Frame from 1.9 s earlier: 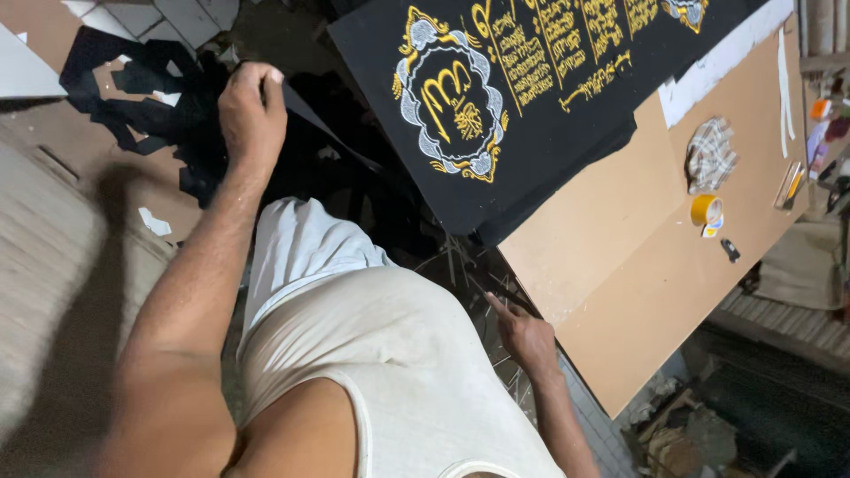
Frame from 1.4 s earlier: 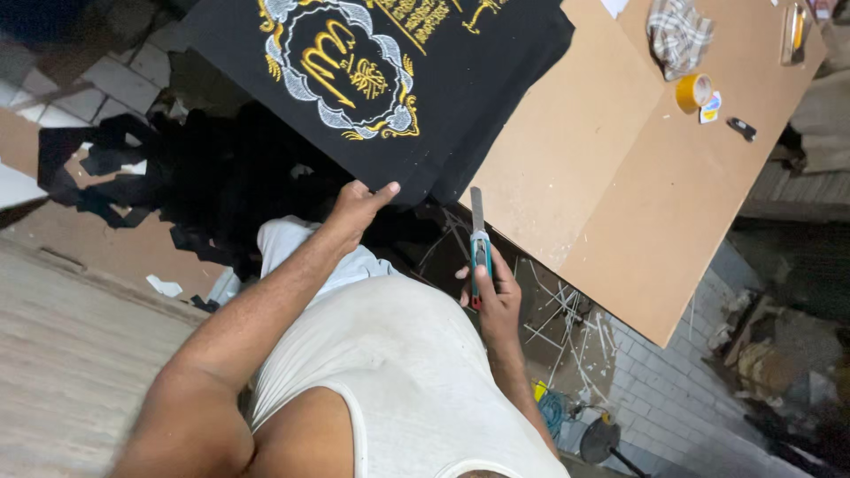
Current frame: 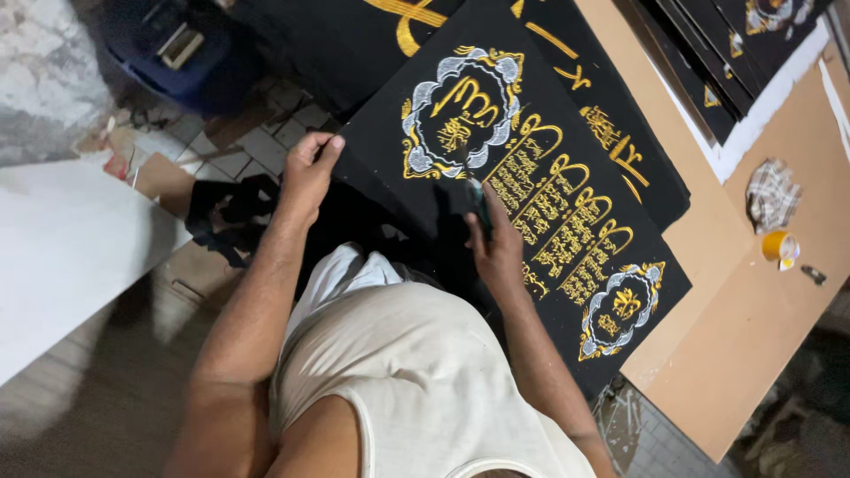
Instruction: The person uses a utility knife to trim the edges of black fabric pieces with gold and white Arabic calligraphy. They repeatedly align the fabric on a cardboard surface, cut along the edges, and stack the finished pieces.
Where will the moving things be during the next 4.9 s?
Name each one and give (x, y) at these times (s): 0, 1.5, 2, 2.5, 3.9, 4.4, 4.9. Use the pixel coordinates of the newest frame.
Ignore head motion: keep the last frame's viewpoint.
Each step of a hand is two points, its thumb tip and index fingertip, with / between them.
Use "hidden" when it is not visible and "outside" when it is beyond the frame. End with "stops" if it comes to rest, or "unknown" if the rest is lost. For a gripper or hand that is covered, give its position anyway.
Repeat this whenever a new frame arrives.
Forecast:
teal utility knife: (478, 202) (460, 259) (533, 348) (612, 434) (466, 262) (436, 269) (428, 256)
black panel with gold and white calligraphy medallions: (538, 206) (529, 210) (529, 210) (529, 210) (610, 201) (602, 196) (606, 212)
left hand: (344, 135)/(345, 137) (254, 158)/(253, 161) unknown
right hand: (472, 219)/(485, 190) (482, 281)/(464, 254) (551, 371)/(538, 346) (613, 460)/(617, 435) (476, 289)/(475, 263) (458, 296)/(444, 273) (449, 285)/(434, 259)

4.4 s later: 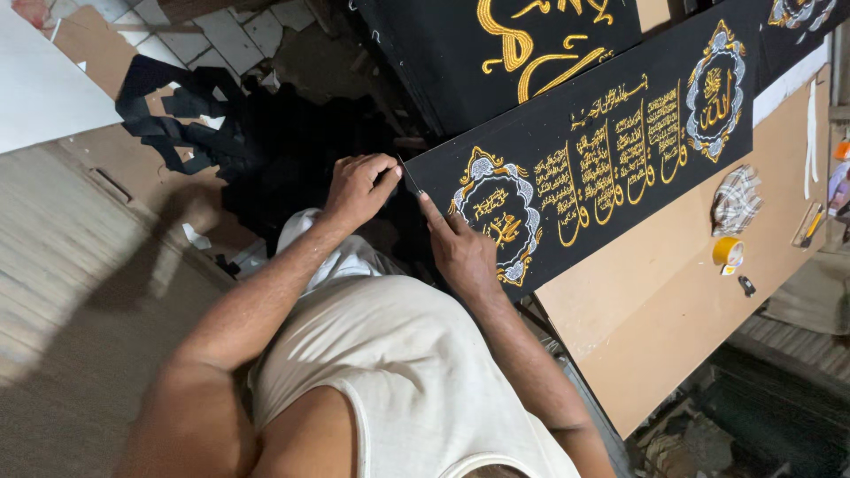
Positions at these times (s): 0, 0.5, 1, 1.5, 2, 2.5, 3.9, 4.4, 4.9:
teal utility knife: (416, 190) (409, 174) (499, 376) (485, 384) (462, 399) (486, 347) (567, 326) (577, 265) outside
black panel with gold and white calligraphy medallions: (604, 153) (604, 170) (580, 203) (575, 184) (672, 28) outside stops
black panel with gold calligraphy: (518, 46) (518, 46) (518, 46) (518, 46) (518, 46) (513, 29) (483, 121) (483, 107) (508, 84)
left hand: (402, 165)/(397, 169) (400, 167)/(399, 167) (352, 196)/(338, 169) (489, 245)/(482, 233) outside outside outside outside outside
right hand: (433, 227)/(425, 194) (425, 213)/(416, 179) (502, 396)/(500, 370) (479, 389)/(494, 373) (459, 389)/(470, 385) (481, 338)/(482, 348) (558, 318)/(552, 322) (559, 262)/(563, 264) (347, 18)/outside

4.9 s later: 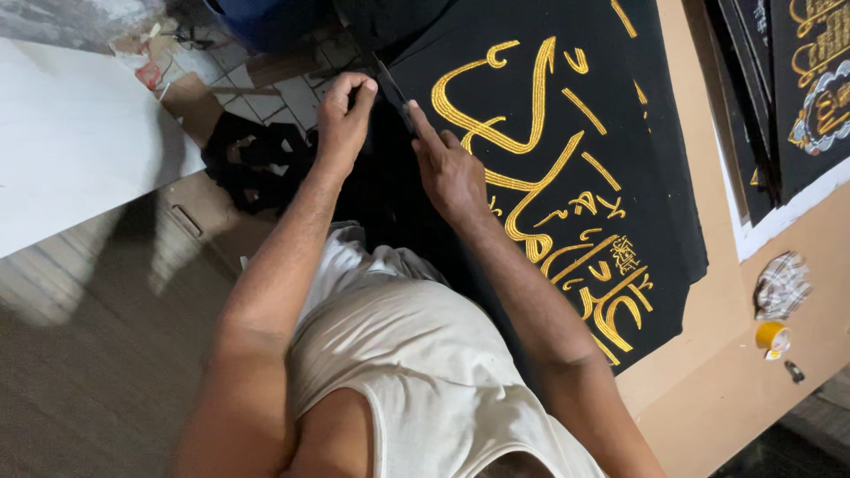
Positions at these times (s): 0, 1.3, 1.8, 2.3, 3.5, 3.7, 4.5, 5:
teal utility knife: (404, 109) (424, 175) (507, 326) outside (564, 441) (565, 367) (450, 242) (499, 343)
black panel with gold calligraphy: (551, 193) (555, 200) (555, 200) (555, 200) (604, 215) (610, 214) (631, 217) (630, 247)
black fabric strip: hidden (364, 155) (352, 238) hidden hidden hidden hidden hidden
left hand: (374, 74)/(375, 77) (293, 106)/(295, 106) (210, 152)/(213, 148) unknown
right hand: (418, 148)/(416, 105) (446, 202)/(431, 172) (520, 351)/(512, 323) outside/(579, 473) (550, 442)/(574, 436) (550, 379)/(575, 364) (464, 274)/(458, 246) (513, 369)/(506, 342)

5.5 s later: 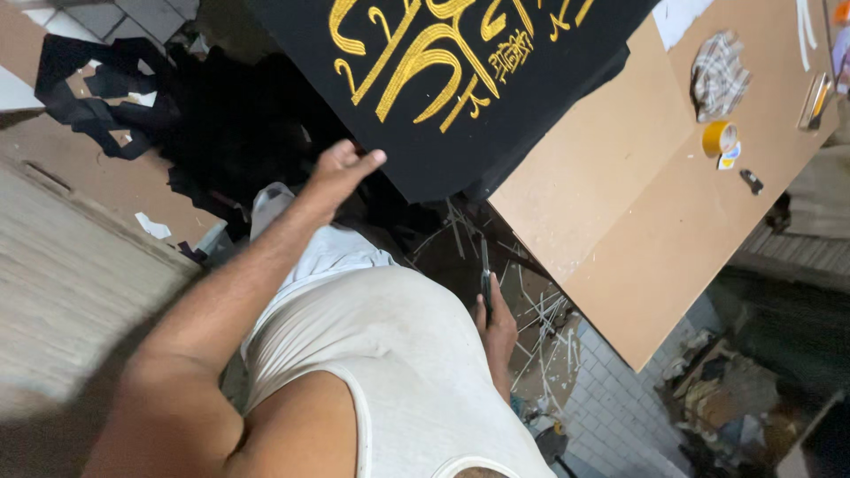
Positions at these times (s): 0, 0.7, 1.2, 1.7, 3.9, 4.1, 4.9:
teal utility knife: (486, 281) (481, 182) (464, 129) outside (526, 313) (529, 338) (457, 368)
black panel with gold calligraphy: (465, 53) outside outside outside (455, 112) (455, 112) (535, 89)
left hand: (379, 155)/(374, 143) (118, 87)/(125, 82) outside outside unknown
right hand: (480, 301)/(497, 277) (472, 191)/(489, 178) (451, 136)/(471, 126) outside (531, 340)/(527, 309) (520, 360)/(530, 335) (450, 361)/(461, 352)

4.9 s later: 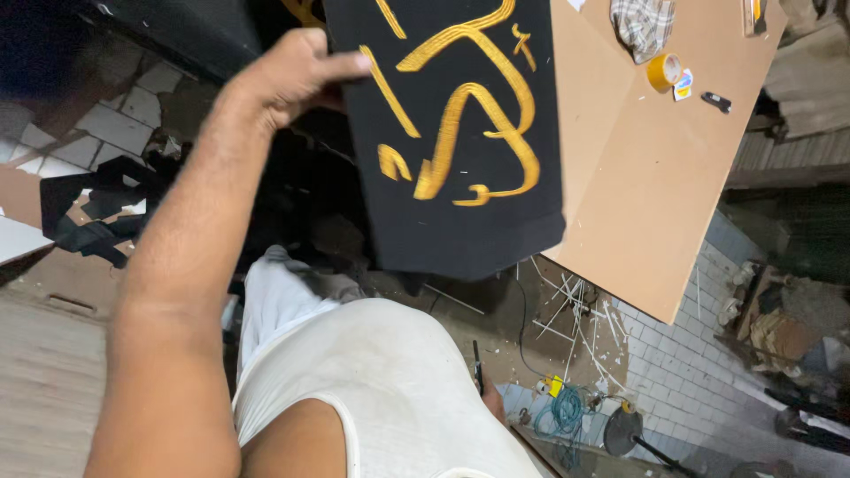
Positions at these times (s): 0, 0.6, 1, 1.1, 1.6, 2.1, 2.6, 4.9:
teal utility knife: (478, 372) (473, 202) (182, 84) (166, 81) (174, 83) (430, 233) (473, 277) (436, 159)
black panel with gold calligraphy: (452, 86) outside outside outside outside outside (360, 36) outside
left hand: (358, 67)/(361, 60) (193, 83)/(198, 81) (163, 71)/(170, 74) (162, 73)/(169, 77) (164, 76)/(168, 81) (153, 125)/(154, 126) (366, 165)/(363, 170) unknown
right hand: (468, 367)/(478, 354) (458, 213)/(480, 192) (224, 113)/(186, 76) (215, 113)/(172, 76) (214, 107)/(177, 77) (457, 251)/(432, 230) (463, 285)/(478, 270) (432, 175)/(453, 165)

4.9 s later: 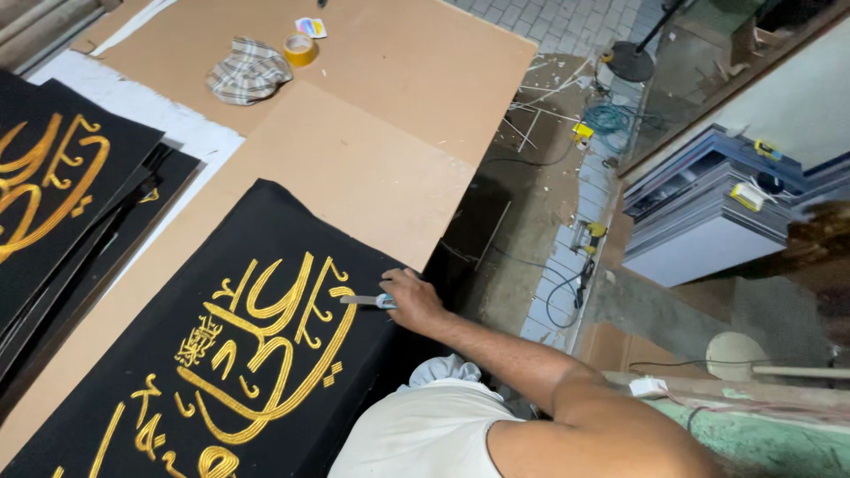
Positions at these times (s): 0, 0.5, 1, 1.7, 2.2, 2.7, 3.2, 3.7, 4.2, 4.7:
teal utility knife: (377, 301) (398, 255) (424, 242) (418, 242) (241, 477) outside outside outside outside (396, 385)
black panel with gold calligraphy: (212, 385) (243, 349) (265, 346) (273, 376) (269, 428) (271, 366) (262, 369) (252, 363) (260, 353) (260, 353)
right hand: (392, 305)/(383, 286) (398, 271)/(401, 262) (422, 255)/(426, 245) (415, 252)/(425, 242) (268, 475)/(232, 467) outside outside outside outside (409, 360)/(390, 384)

